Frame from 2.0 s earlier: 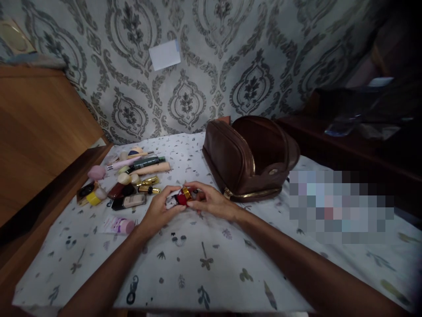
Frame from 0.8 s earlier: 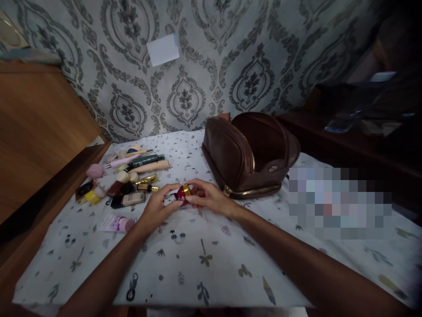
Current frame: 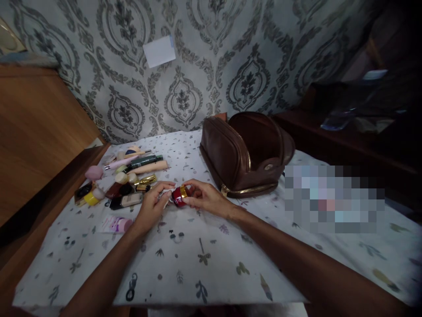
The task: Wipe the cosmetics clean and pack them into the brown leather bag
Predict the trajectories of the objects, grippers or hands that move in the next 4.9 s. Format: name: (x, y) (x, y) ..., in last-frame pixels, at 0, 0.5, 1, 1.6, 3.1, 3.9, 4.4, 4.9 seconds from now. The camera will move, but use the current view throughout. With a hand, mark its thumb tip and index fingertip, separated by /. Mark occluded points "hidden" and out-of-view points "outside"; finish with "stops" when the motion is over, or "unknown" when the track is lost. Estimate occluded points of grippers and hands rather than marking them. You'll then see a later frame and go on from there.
small red jar with gold lid: (180, 195) (180, 196) (183, 194) (184, 185) (183, 195) (180, 189) (187, 196) (258, 119)
white wipe: (167, 195) (168, 196) (176, 194) (184, 192) (164, 197) (165, 194) (172, 207) (173, 202)
left hand: (171, 190)/(175, 191) (174, 193)/(180, 193) (176, 197)/(186, 194) (179, 205)/(193, 194) (165, 190)/(169, 189) (170, 190)/(171, 185) (179, 191)/(175, 198) (177, 187)/(174, 198)
right hand: (182, 201)/(180, 189) (182, 199)/(181, 188) (182, 193)/(182, 187) (188, 179)/(186, 186) (188, 185)/(184, 189) (183, 193)/(184, 182) (185, 208)/(176, 188) (255, 130)/(259, 106)

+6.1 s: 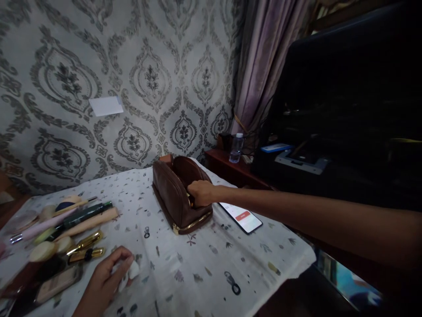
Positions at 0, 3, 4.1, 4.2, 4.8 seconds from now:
white wipe: (129, 273) hidden (71, 316) outside hidden
amber bottle with white cap: (24, 275) outside (94, 295) (103, 298) (110, 291)
pink cosmetic tube: outside outside outside outside (13, 274)
left hand: (134, 254)/(132, 269) outside/(1, 292) (88, 315)/(85, 289) outside/(93, 286) (5, 288)/(11, 279)

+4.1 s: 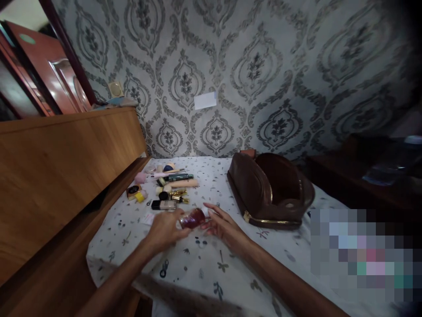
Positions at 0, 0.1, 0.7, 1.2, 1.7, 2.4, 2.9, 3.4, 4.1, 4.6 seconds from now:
white wipe: (180, 223) (182, 229) hidden hidden hidden (183, 221) (185, 212) (190, 227) (181, 230) (210, 226)
amber bottle with white cap: (193, 219) (198, 224) (202, 223) (202, 222) (218, 218) (202, 220) (203, 223) (207, 225) (204, 234) (204, 236)
pink cosmetic tube: (148, 217) (148, 217) (156, 191) (155, 185) stops
left hand: (188, 227)/(185, 215) (191, 234)/(189, 217) (157, 194)/(157, 192) (173, 193)/(172, 196) (216, 208)/(216, 212) (191, 221)/(189, 220) (185, 214)/(190, 204) (198, 225)/(197, 217) (189, 224)/(183, 235) (208, 224)/(215, 224)
right hand: (207, 211)/(202, 207) (208, 214)/(204, 214) (213, 216)/(210, 217) (212, 216)/(210, 216) (212, 216)/(211, 214) (213, 217)/(212, 214) (214, 221)/(213, 215) (216, 225)/(215, 219) (216, 226)/(212, 221) (217, 228)/(213, 223)

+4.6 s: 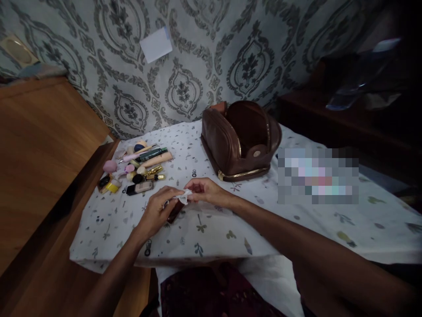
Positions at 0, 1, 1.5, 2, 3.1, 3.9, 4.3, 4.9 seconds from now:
white wipe: (181, 198) (185, 197) (169, 214) (173, 200) (179, 198) (175, 203) (178, 207) (185, 200)
amber bottle with white cap: (176, 210) (179, 205) (181, 202) (181, 196) (185, 193) (181, 201) (185, 201) (180, 213)
left hand: (178, 198)/(186, 194) (177, 205)/(190, 198) (160, 223)/(174, 219) (162, 212)/(174, 205) (170, 204)/(184, 197) (166, 203)/(178, 198) (164, 211)/(180, 205) (176, 201)/(189, 194)

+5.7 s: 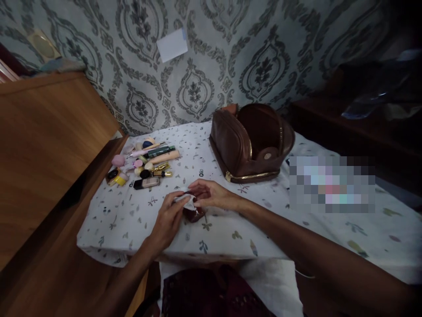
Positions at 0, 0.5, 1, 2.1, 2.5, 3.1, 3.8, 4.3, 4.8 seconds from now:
white wipe: (188, 202) (186, 188) (191, 172) (188, 173) (187, 173) (199, 179) (187, 183) (195, 175) (199, 182)
amber bottle with white cap: (193, 212) (194, 206) (202, 190) (203, 194) (206, 191) (212, 193) (200, 193) (201, 188) (203, 189)
left hand: (181, 206)/(191, 196) (184, 191)/(188, 183) (195, 172)/(199, 167) (198, 179)/(194, 192) (188, 176)/(192, 162) (197, 182)/(205, 176) (187, 167)/(185, 180) (196, 177)/(201, 169) (197, 184)/(204, 171)
right hand: (194, 206)/(190, 191) (188, 210)/(188, 176) (195, 184)/(196, 182) (196, 197)/(197, 194) (196, 184)/(200, 189) (199, 185)/(204, 191) (193, 189)/(197, 190) (205, 170)/(200, 180) (205, 171)/(202, 172)

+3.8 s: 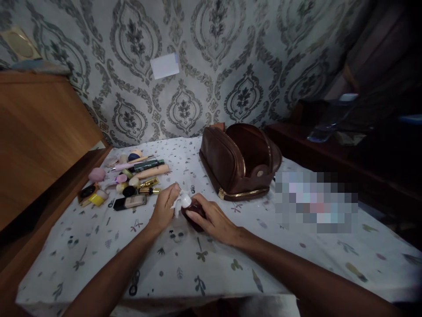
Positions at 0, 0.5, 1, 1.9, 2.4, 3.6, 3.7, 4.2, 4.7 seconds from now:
white wipe: (179, 203) (188, 193) (192, 201) (202, 206) (190, 225) (180, 205) (176, 205) (167, 206) (174, 194)
amber bottle with white cap: (194, 215) (195, 209) (197, 210) (198, 214) (198, 207) (187, 213) (185, 212) (187, 199) (190, 198)
left hand: (180, 184)/(177, 200) (190, 196)/(194, 186) (190, 203)/(197, 189) (195, 213)/(212, 201) (182, 233)/(202, 231) (176, 209)/(187, 201) (173, 205)/(182, 199) (171, 215)/(168, 189) (168, 214)/(179, 199)
right hand: (187, 211)/(190, 211) (199, 188)/(193, 199) (199, 189)/(195, 189) (198, 190)/(196, 189) (196, 192)/(198, 195) (193, 213)/(184, 189) (193, 209)/(183, 193) (196, 194)/(193, 191) (197, 192)/(192, 192)

